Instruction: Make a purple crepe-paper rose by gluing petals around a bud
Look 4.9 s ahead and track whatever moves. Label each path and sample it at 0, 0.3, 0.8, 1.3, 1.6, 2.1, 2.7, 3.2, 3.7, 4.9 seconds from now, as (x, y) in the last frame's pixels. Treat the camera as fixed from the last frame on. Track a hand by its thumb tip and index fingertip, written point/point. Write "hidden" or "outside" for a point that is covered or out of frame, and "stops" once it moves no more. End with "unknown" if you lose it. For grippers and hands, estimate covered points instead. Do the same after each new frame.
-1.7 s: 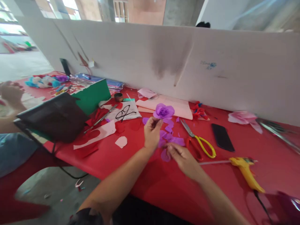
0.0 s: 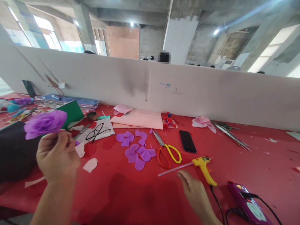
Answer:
purple crepe-paper rose: (46, 124) (118, 131) (141, 132) (148, 145) (152, 141) (153, 141) (149, 148) (149, 146) (149, 146) (144, 138)
left hand: (76, 132)/(66, 136) (123, 140)/(121, 138) (140, 138)/(139, 137) (145, 147)/(146, 146) (144, 144)/(146, 146) (146, 146)/(148, 146) (146, 146)/(147, 152) (147, 147)/(148, 151) (147, 148)/(148, 146) (146, 146)/(146, 148)
right hand: (180, 173)/(176, 177) (179, 171)/(178, 167) (169, 152)/(170, 151) (147, 150)/(146, 152) (148, 150)/(148, 152) (148, 151)/(148, 150) (148, 155)/(146, 156) (146, 152)/(147, 158) (148, 152)/(145, 153) (144, 152)/(141, 152)

